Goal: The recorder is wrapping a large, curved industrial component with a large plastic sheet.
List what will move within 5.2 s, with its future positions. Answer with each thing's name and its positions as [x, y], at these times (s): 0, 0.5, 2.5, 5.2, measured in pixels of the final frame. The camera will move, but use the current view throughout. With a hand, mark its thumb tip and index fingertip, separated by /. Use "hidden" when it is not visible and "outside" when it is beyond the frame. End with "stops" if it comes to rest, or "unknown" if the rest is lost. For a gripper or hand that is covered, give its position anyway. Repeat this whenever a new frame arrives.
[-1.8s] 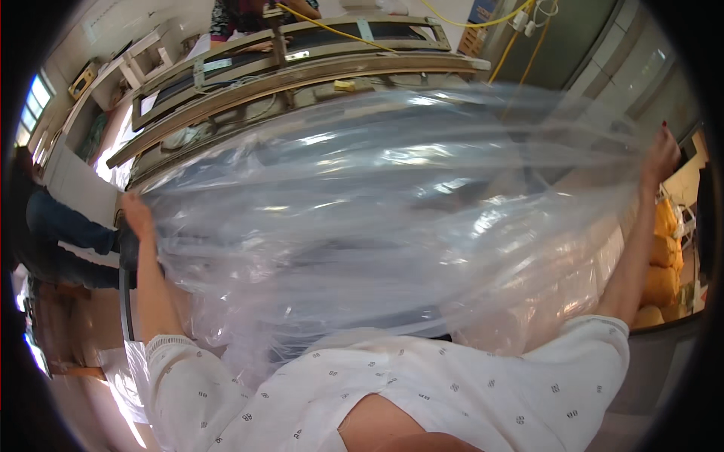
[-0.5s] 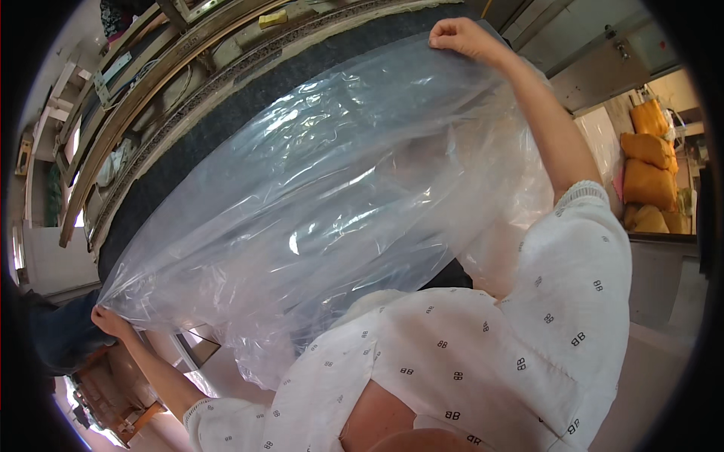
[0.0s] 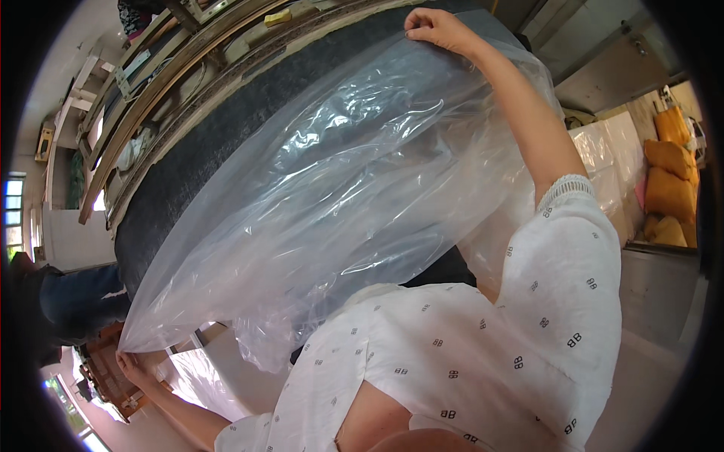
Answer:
large clear plastic sheet: [339, 198] [304, 200] [352, 173] [335, 189]
left hand: [123, 355]/[119, 348] [120, 226]/[121, 226] [103, 256]/[97, 259] [131, 223]/[130, 227]
right hand: [410, 36]/[411, 33] outside [507, 35]/[498, 43] [503, 11]/[513, 6]

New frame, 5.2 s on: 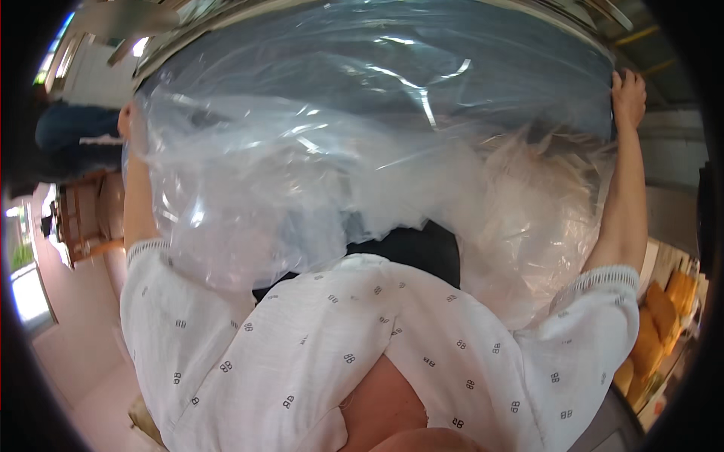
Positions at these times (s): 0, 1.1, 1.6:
large clear plastic sheet: [373, 141] [385, 211] [386, 161]
right hand: [619, 78]/[628, 79] [669, 331]/[684, 303] [584, 230]/[593, 228]

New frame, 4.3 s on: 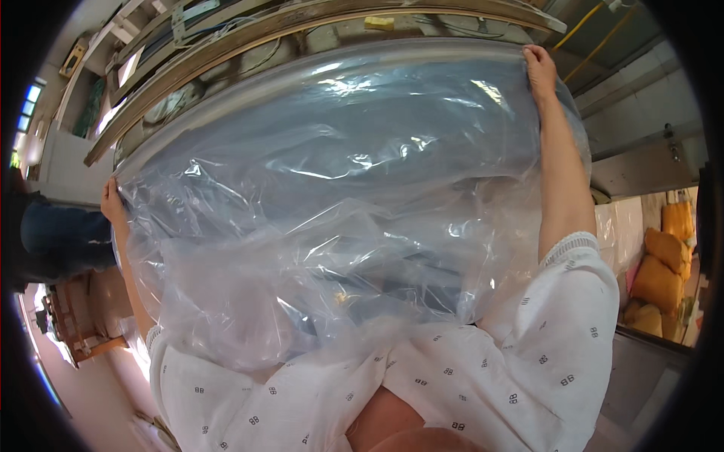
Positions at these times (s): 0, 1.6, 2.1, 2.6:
large clear plastic sheet: [345, 198] [330, 205] [398, 220] [356, 257]
left hand: [110, 179]/[114, 180] [74, 251]/[72, 250] [449, 81]/[441, 88] [132, 270]/[134, 271]
right hand: [526, 49]/[525, 48] [573, 112]/[560, 115] [543, 95]/[529, 87] [466, 180]/[464, 154]

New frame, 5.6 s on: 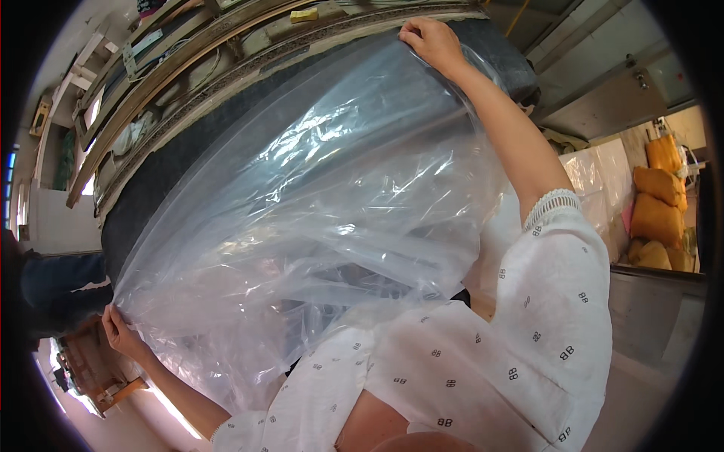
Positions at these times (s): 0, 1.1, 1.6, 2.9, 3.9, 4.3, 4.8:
large clear plastic sheet: [317, 215] [285, 223] [300, 184] [297, 185] [257, 296] [289, 245] [284, 264]
left hand: [111, 309]/[109, 303] [92, 306]/[92, 297] [112, 182]/[113, 181] [87, 231]/[91, 231] [132, 334]/[130, 324] [252, 290]/[253, 283] [262, 289]/[259, 282]
right hand: [403, 36]/[407, 33] outside [429, 9]/[433, 9] [473, 7]/[454, 17] [489, 148]/[481, 136] [414, 237]/[388, 198] [295, 271]/[282, 260]

